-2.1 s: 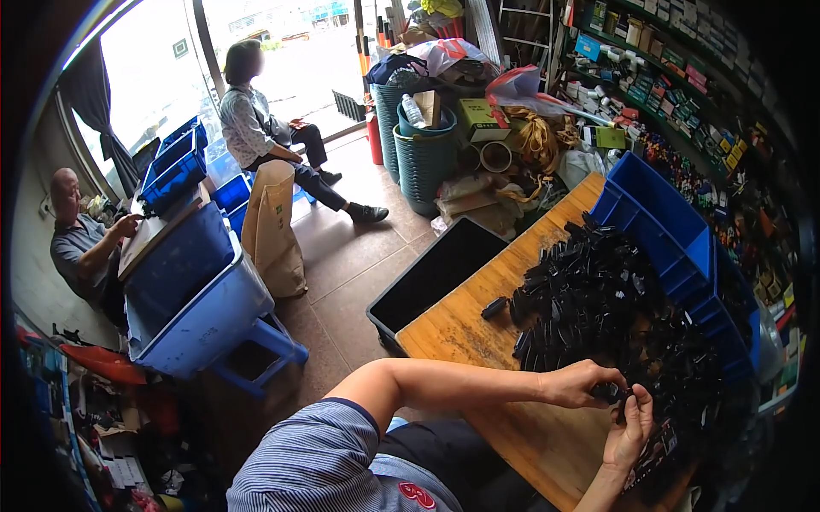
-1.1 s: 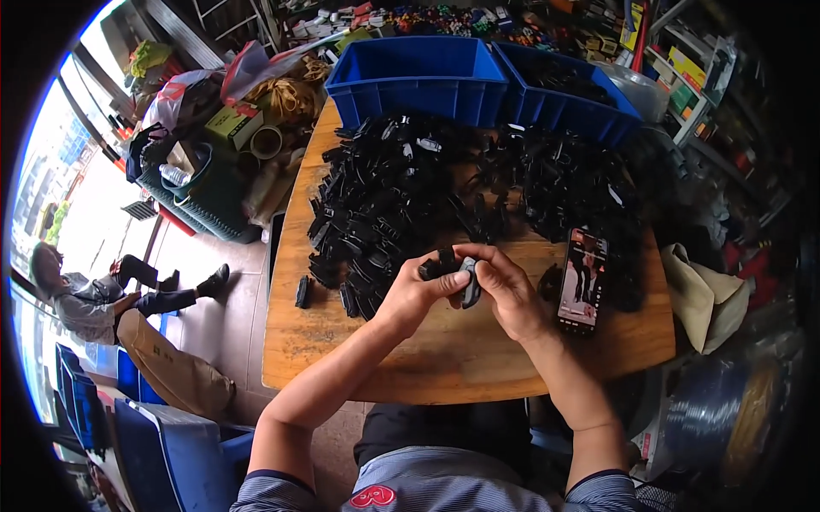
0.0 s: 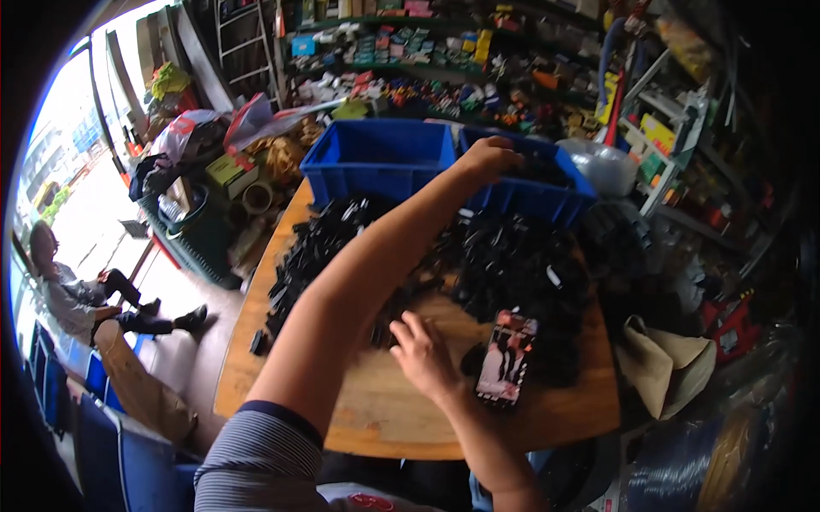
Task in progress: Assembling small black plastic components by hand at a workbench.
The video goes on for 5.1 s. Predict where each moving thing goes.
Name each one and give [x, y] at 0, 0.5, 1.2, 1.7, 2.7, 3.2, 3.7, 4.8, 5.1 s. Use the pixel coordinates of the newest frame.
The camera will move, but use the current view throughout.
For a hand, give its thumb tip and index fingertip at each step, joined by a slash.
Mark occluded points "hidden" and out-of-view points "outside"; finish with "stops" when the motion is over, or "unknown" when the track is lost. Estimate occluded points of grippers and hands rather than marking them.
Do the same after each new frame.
black plastic clip assemblies: hidden hidden [405, 325] [409, 323] [414, 338] [389, 344] [341, 290] [373, 319] [379, 328]
left hand: [522, 156]/[516, 148] [383, 328]/[388, 316] [391, 324]/[401, 315] [395, 329]/[406, 318] [403, 352]/[405, 328] [387, 347]/[391, 333] [332, 281]/[358, 288] [389, 325]/[397, 315] [391, 336]/[400, 314]
right hand: [397, 349]/[396, 325] [438, 327]/[429, 306] [419, 333]/[420, 309] [424, 334]/[430, 312] [433, 328]/[432, 320] [403, 337]/[392, 329] [430, 315]/[438, 301] [407, 321]/[419, 320] [417, 321]/[417, 320]

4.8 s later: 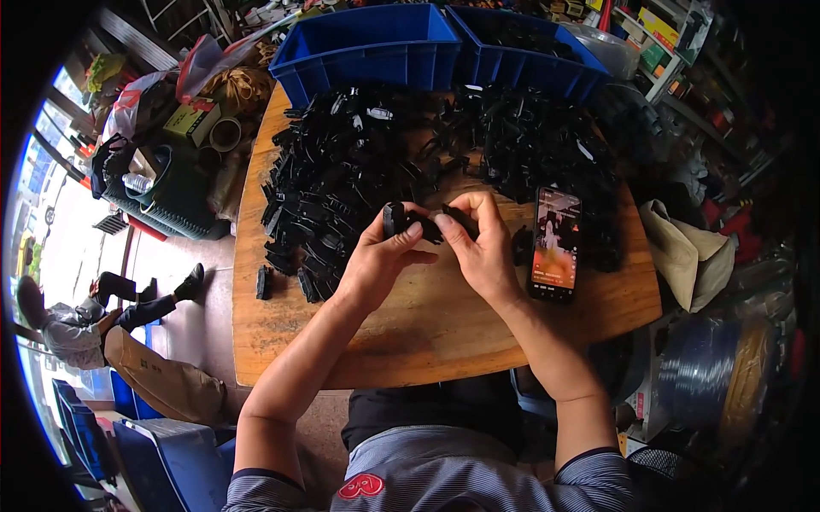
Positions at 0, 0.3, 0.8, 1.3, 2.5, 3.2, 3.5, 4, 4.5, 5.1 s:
black plastic clip assemblies: [397, 220] [407, 229] [408, 231] [416, 238] [342, 213] [399, 260] [385, 238] [407, 260] [402, 250] [406, 251]
black plastic frame piece: [459, 221] [443, 218] [448, 237] hidden hidden hidden hidden hidden hidden hidden
left hand: [419, 223]/[424, 211] [425, 236]/[428, 208] [429, 244]/[422, 218] [432, 248]/[430, 237] [372, 227]/[370, 203] [389, 264]/[400, 247] [389, 242]/[380, 230] [396, 264]/[401, 246] [424, 264]/[417, 239] [430, 268]/[429, 236]
right hand: [441, 215]/[452, 211] [454, 212]/[452, 212] [451, 221]/[447, 218] [438, 224]/[427, 222] [458, 210]/[464, 189] [443, 243]/[450, 232] [451, 239]/[454, 234] [451, 226]/[448, 221] [444, 232]/[438, 224] [458, 226]/[445, 222]

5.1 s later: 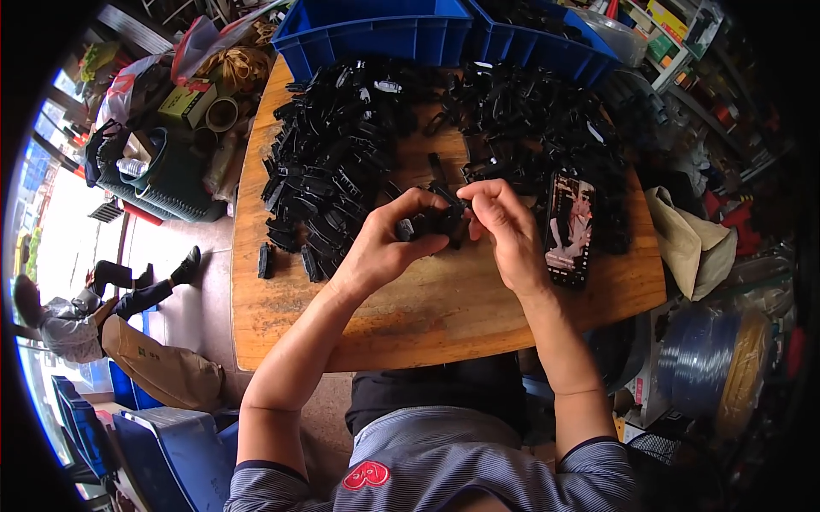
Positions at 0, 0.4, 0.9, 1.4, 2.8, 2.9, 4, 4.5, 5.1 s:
black plastic clip assemblies: [420, 225] [421, 220] [427, 226] [372, 173] hidden hidden hidden hidden hidden
black plastic clip assemblies: hidden hidden hidden hidden [439, 242] [435, 240] [431, 238] [431, 232] [405, 187]
black plastic frame piece: [451, 201] [462, 221] hidden hidden hidden hidden hidden hidden hidden
left hand: [445, 244]/[445, 210] [445, 236]/[442, 206] [444, 242]/[445, 212] [401, 182]/[402, 162] [419, 246]/[423, 226] [426, 249]/[432, 222] [439, 261]/[437, 226] [427, 231]/[447, 225] [403, 173]/[409, 161]
right hand: [476, 201]/[462, 196] [472, 208]/[465, 201] [471, 219]/[445, 202] [533, 163]/[529, 158] [470, 216]/[471, 183] [460, 228]/[461, 206] [459, 227]/[464, 228] [440, 241]/[430, 213] [449, 244]/[463, 233]

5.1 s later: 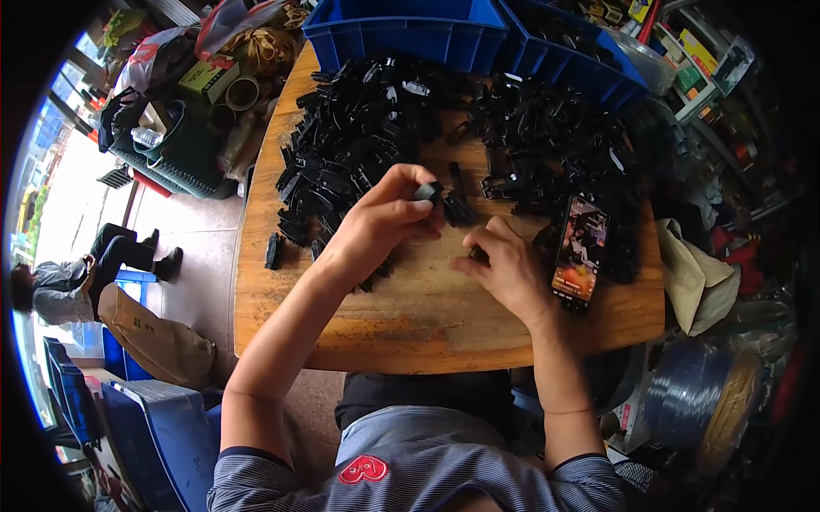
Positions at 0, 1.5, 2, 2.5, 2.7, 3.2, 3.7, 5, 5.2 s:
black plastic clip assemblies: [425, 193] [451, 246] [440, 238] [445, 244] [441, 245] [443, 251] [445, 254] [433, 226] [429, 224]
black plastic frame piece: [478, 255] [486, 227] [484, 231] hidden hidden hidden hidden hidden hidden
black plastic frame piece: hidden hidden hidden hidden hidden hidden hidden [515, 215] [475, 220]
left hand: [425, 179]/[432, 166] [463, 248]/[449, 230] [462, 254]/[456, 243] [467, 262]/[454, 237] [459, 264]/[448, 239] [463, 268]/[456, 250] [480, 266]/[481, 247] [456, 243]/[453, 216] [457, 241]/[453, 213]
right hand: [461, 255]/[476, 245] [474, 225]/[472, 212] [484, 228]/[473, 223] [488, 228]/[469, 226] [475, 232]/[462, 231] [473, 239]/[447, 228] [472, 229]/[471, 224] [492, 199]/[503, 203] [484, 211]/[480, 212]

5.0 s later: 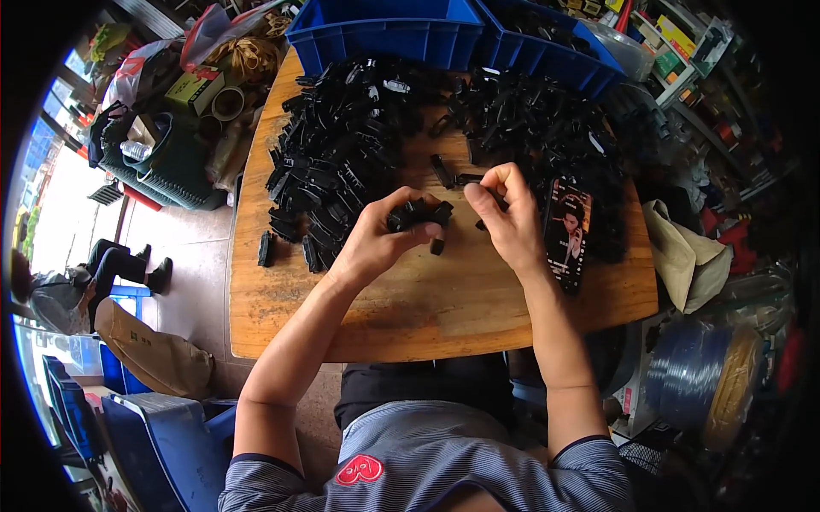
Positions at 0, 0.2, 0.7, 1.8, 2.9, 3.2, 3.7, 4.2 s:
black plastic clip assemblies: [418, 215] [413, 214] [419, 226] [421, 136] hidden hidden hidden hidden
black plastic frame piece: [495, 200] [456, 206] [455, 235] hidden hidden hidden hidden hidden
left hand: [440, 230]/[436, 205] [441, 227]/[436, 202] [433, 237]/[432, 209] [430, 109]/[438, 112] [416, 215]/[425, 191] [369, 179]/[347, 137] [420, 187]/[422, 170] [449, 222]/[450, 202]
right hand: [472, 186]/[483, 190] [464, 197]/[461, 198] [458, 215]/[446, 212] [426, 250]/[432, 241] [432, 239]/[429, 222] [434, 238]/[432, 226] [461, 218]/[456, 206] [468, 192]/[461, 185]

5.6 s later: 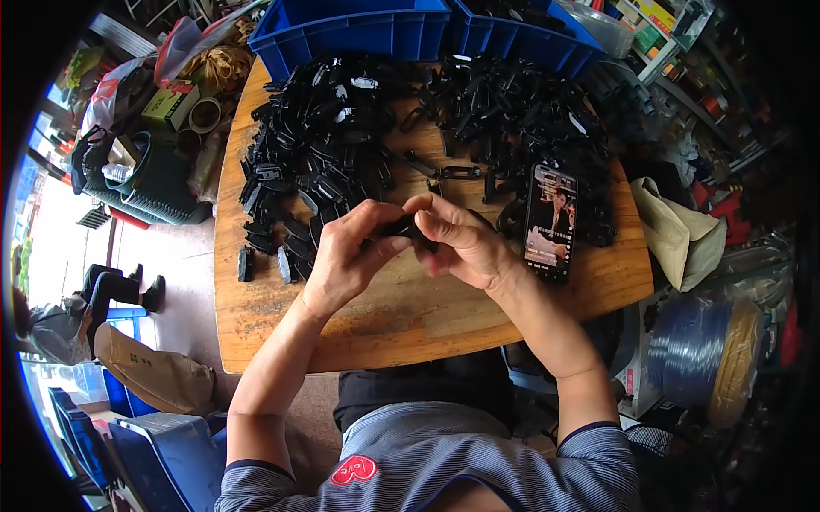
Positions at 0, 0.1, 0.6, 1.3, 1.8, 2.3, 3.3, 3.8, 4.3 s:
black plastic clip assemblies: [402, 228] [409, 233] [345, 179] [414, 208] [400, 213] [387, 210] [388, 220] [353, 193] [398, 202]
black plastic frame piece: [460, 172] [460, 172] [460, 172] [459, 173] [465, 191] [417, 194] hidden hidden hidden
black plastic frame piece: hidden hidden hidden hidden [420, 161] [420, 161] [420, 161] [424, 182] [429, 190]
left hand: [407, 243]/[403, 218] [402, 228]/[405, 216] [329, 179]/[367, 157] [409, 205]/[434, 181] [419, 227]/[412, 200] [408, 224]/[402, 194] [428, 233]/[421, 206] [360, 201]/[366, 180] [396, 212]/[400, 188]
right hand: [423, 212]/[406, 216] [409, 207]/[397, 207] [504, 151]/[504, 143] [464, 183]/[466, 172] [439, 187]/[444, 179] [433, 201]/[424, 185] [415, 205]/[401, 192] [441, 206]/[434, 200] [447, 186]/[444, 173]

